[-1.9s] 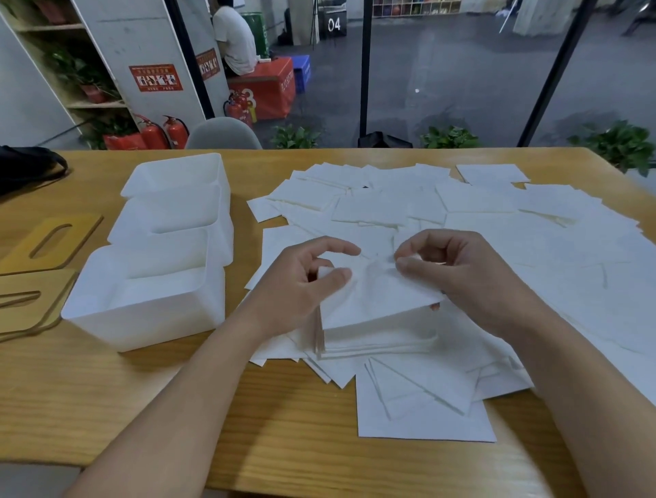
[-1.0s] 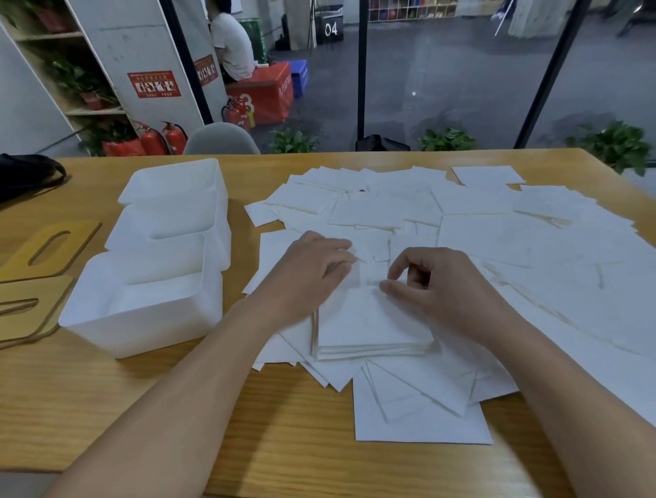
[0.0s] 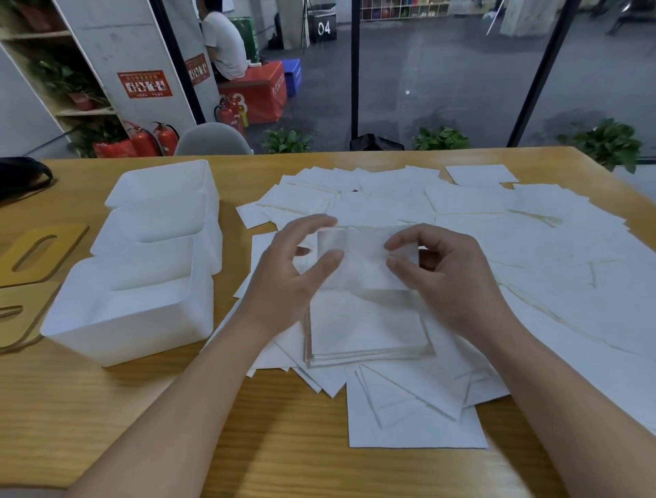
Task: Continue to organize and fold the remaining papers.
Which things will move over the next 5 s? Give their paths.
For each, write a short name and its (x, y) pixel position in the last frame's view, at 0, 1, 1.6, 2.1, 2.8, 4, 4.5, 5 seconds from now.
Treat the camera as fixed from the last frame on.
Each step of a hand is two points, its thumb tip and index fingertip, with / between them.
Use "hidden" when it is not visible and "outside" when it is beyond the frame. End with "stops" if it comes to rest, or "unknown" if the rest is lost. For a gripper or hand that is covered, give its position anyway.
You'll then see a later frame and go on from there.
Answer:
white folded tissue: (367, 259) (362, 319) (363, 322) (363, 322) (363, 322) hidden hidden hidden
white folded tissue: hidden (331, 266) (332, 260) (330, 256) (346, 283) (362, 321) stops
white folded tissue: hidden hidden hidden hidden hidden (297, 281) (298, 280) (377, 265)
left hand: (337, 248)/(333, 221) (322, 290)/(327, 250) (331, 263)/(319, 230) (316, 240)/(313, 253) (335, 253)/(322, 198) (303, 270)/(300, 259) (283, 256)/(288, 269) (354, 274)/(358, 272)
right hand: (390, 258)/(389, 248) (389, 302)/(383, 272) (379, 294)/(377, 280) (378, 296)/(376, 286) (401, 234)/(384, 253) (386, 289)/(388, 285) (381, 289)/(381, 284) (408, 228)/(377, 236)

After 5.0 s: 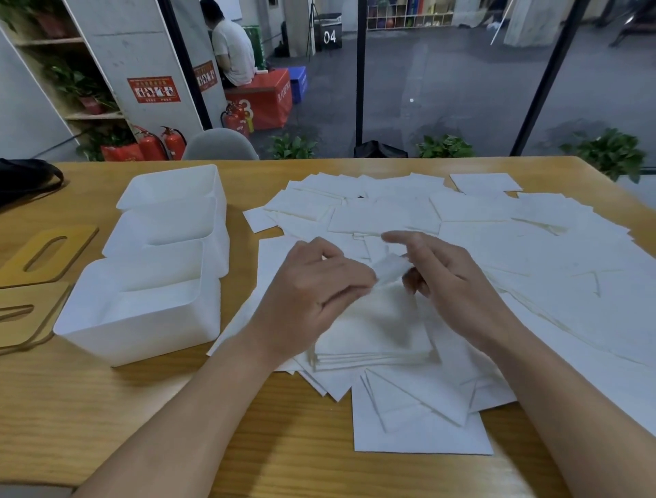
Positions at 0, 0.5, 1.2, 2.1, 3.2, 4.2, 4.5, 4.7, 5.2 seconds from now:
white folded tissue: (383, 271) (376, 277) (368, 323) (369, 323) (369, 323) hidden hidden hidden hidden
white folded tissue: hidden hidden (296, 259) (296, 259) (310, 228) (369, 323) hidden hidden hidden
left hand: (361, 280)/(365, 278) (343, 260)/(344, 232) (328, 302)/(345, 275) (313, 260)/(289, 227) (268, 222)/(273, 223) (336, 310)/(335, 267) (355, 328)/(341, 291) (357, 332)/(344, 298) (357, 334)/(345, 301)
right hand: (415, 235)/(384, 242) (399, 262)/(398, 250) (389, 300)/(391, 296) (383, 300)/(388, 298) (378, 279)/(384, 251) (396, 302)/(394, 291) (381, 319)/(381, 299) (378, 329)/(374, 298) (383, 331)/(378, 281)

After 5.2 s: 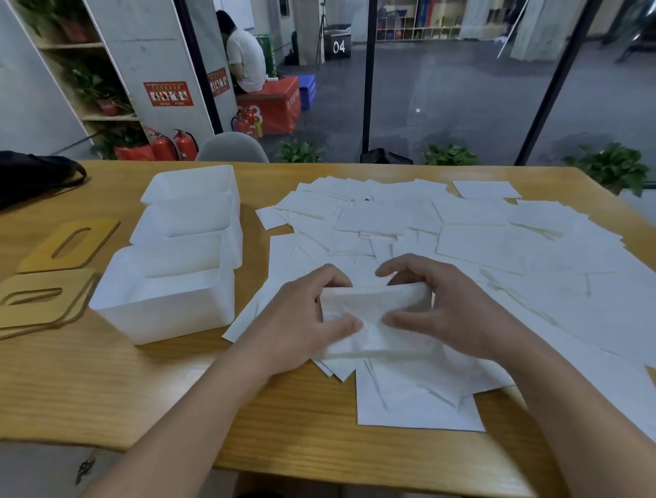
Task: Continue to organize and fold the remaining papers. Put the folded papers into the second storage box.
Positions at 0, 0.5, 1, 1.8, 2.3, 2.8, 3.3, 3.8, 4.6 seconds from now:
thick stack of folded white tissues: (376, 320) (386, 341) (367, 409) (359, 405) (354, 418) (359, 415) (365, 415) (323, 381) (153, 263)
left hand: (362, 320)/(352, 290) (355, 340)/(337, 280) (345, 399)/(303, 311) (340, 399)/(293, 308) (343, 401)/(296, 319) (340, 398)/(302, 320) (338, 392)/(305, 315) (264, 359)/(254, 331) (120, 259)/(135, 255)
right hand: (386, 317)/(383, 273) (409, 335)/(431, 277) (399, 369)/(422, 314) (417, 344)/(409, 326) (388, 359)/(400, 330) (365, 447)/(395, 358) (399, 409)/(399, 387) (378, 367)/(394, 337) (189, 252)/(187, 237)

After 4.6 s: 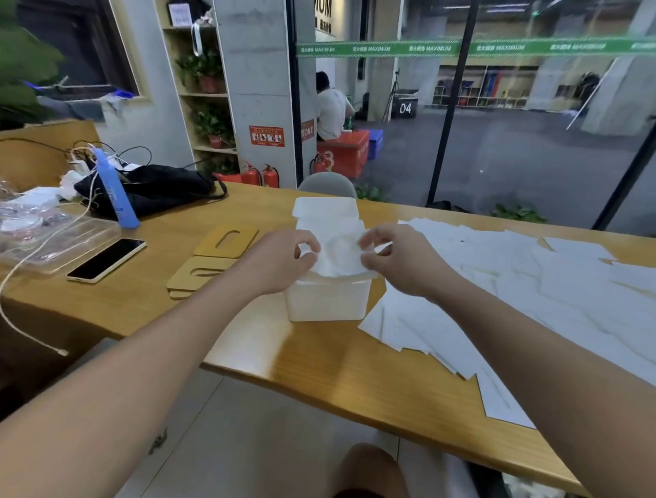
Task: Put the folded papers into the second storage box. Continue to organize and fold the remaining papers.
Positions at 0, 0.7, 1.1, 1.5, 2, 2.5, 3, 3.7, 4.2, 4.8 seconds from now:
thick stack of folded white tissues: (339, 257) (328, 276) stops
white folded tissue: hidden hidden hidden hidden (481, 340) (506, 331) (518, 316) (518, 295) (524, 319) (524, 319)
left hand: (316, 251)/(321, 250) (307, 267)/(313, 269) (311, 272)/(309, 274) (333, 251)/(326, 245) (477, 334)/(475, 322) (508, 327)/(489, 304) (515, 296)/(511, 302) (488, 270)/(491, 270) (487, 312)/(481, 291) (491, 299)/(488, 293)
right hand: (362, 254)/(360, 243) (349, 268)/(351, 264) (341, 277)/(346, 269) (352, 268)/(357, 248) (504, 353)/(505, 337) (527, 359)/(527, 341) (533, 306)/(530, 277) (539, 283)/(533, 283) (528, 297)/(529, 288) (525, 283)/(518, 286)

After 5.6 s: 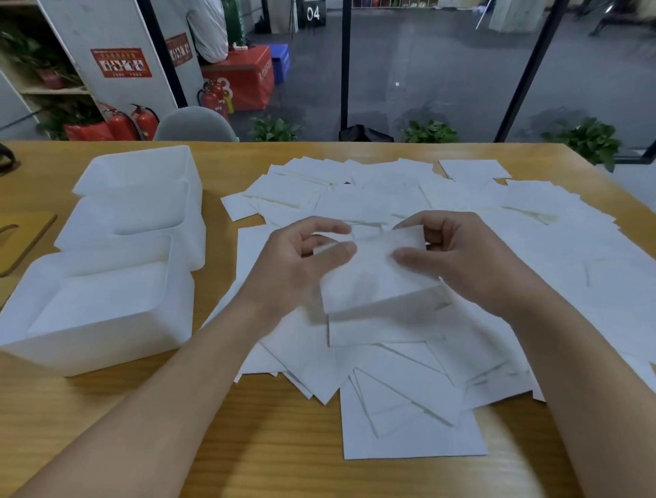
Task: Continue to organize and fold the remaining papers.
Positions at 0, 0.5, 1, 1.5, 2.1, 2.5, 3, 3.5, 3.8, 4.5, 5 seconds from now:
white folded tissue: (377, 269) (388, 305) (379, 317) (379, 317) (379, 317) (379, 317) (379, 317) (379, 317) (379, 317) hidden hidden
white folded tissue: hidden hidden hidden (317, 268) (316, 265) (320, 231) (354, 244) (388, 217) (368, 237) (384, 301) (368, 312)
white folded tissue: hidden hidden hidden hidden hidden hidden hidden hidden hidden (306, 348) (298, 322)
thin stack of folded white tissues: hidden (382, 323) (382, 323) (382, 323) (382, 323) (382, 323) (382, 323) (382, 323) (382, 323) (382, 323) (365, 325)
left hand: (350, 248)/(348, 231) (355, 275)/(354, 264) (343, 276)/(343, 261) (322, 265)/(327, 248) (317, 240)/(316, 246) (306, 207)/(306, 184) (333, 235)/(323, 177) (332, 217)/(326, 190) (348, 246)/(325, 194) (350, 292)/(355, 258) (313, 321)/(314, 302)
right hand: (399, 252)/(397, 244) (423, 288)/(410, 266) (410, 284)/(416, 274) (384, 292)/(384, 279) (376, 302)/(373, 286) (367, 286)/(370, 254) (382, 254)/(390, 269) (419, 223)/(415, 232) (416, 227)/(422, 228) (405, 290)/(412, 266) (382, 296)/(387, 296)

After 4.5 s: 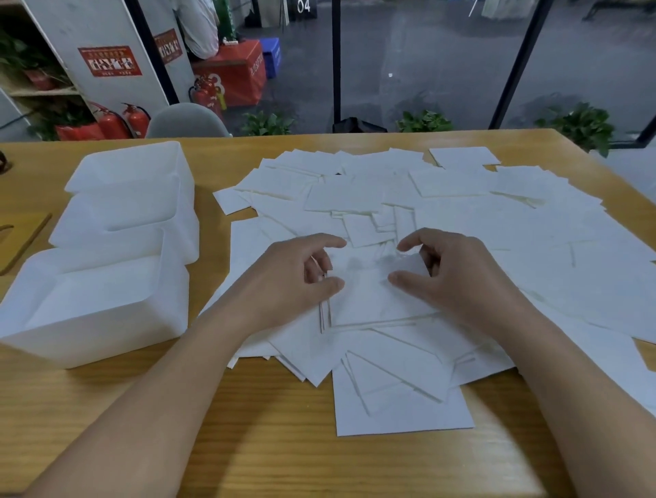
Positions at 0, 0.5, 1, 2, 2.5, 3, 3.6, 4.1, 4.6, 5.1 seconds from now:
white folded tissue: (374, 286) (358, 297) (347, 269) hidden hidden hidden hidden hidden hidden hidden
white folded tissue: (299, 334) (291, 309) (278, 241) (355, 257) (365, 273) hidden hidden hidden hidden hidden
thin stack of folded white tissues: (374, 305) (352, 307) (349, 281) (364, 294) (366, 283) (367, 274) (359, 283) (370, 297) (375, 302) (367, 303)
white folded tissue: hidden hidden (280, 327) (280, 327) (280, 327) (280, 327) (280, 327) (280, 327) (280, 326) (268, 315)
left hand: (341, 279)/(345, 246) (305, 307)/(306, 289) (260, 212)/(263, 213) (340, 226)/(340, 222) (322, 242)/(321, 230) (350, 243)/(336, 247) (320, 265)/(317, 221) (310, 315)/(320, 290) (310, 308)/(307, 289) (292, 261)/(285, 262)
right hand: (394, 275)/(401, 252) (371, 281)/(376, 281) (366, 305)/(360, 291) (380, 253)/(383, 214) (402, 259)/(398, 250) (402, 271)/(391, 260) (380, 259)/(375, 243) (387, 277)/(385, 264) (388, 277)/(386, 263) (385, 282)/(380, 272)

